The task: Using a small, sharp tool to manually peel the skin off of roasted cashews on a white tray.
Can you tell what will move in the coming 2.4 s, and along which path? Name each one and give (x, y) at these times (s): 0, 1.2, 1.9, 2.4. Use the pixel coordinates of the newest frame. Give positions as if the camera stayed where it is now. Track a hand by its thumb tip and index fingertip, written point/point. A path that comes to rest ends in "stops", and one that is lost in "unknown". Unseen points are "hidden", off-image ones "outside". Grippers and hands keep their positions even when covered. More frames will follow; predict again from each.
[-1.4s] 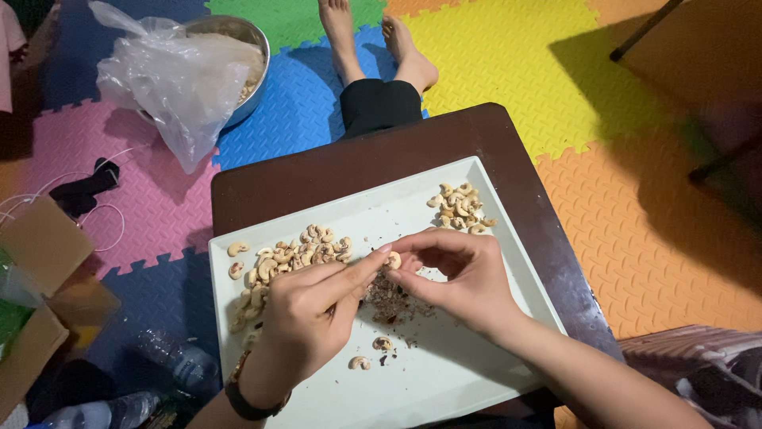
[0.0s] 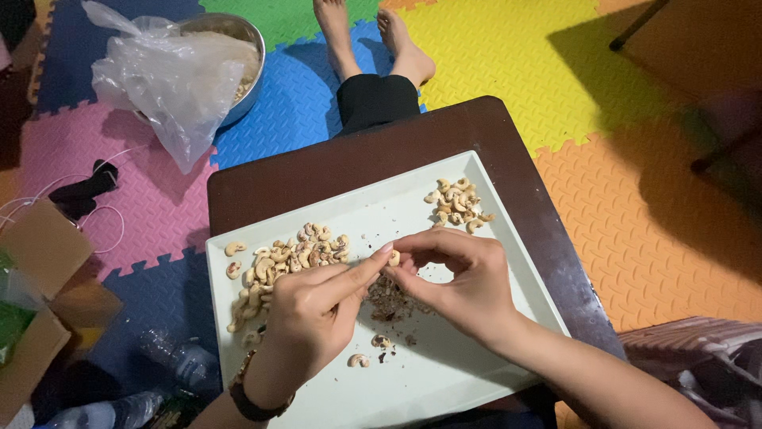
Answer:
cashew nut: (394, 257) (396, 252) (383, 272) hidden
small metal peeling blade: hidden hidden (365, 277) (344, 295)
left hand: (362, 278)/(388, 248) (362, 270)/(389, 245) (366, 290)/(372, 253) (363, 289)/(343, 308)
right hand: (389, 270)/(392, 250) (392, 264)/(395, 247) (385, 280)/(376, 270) (386, 286)/(391, 293)

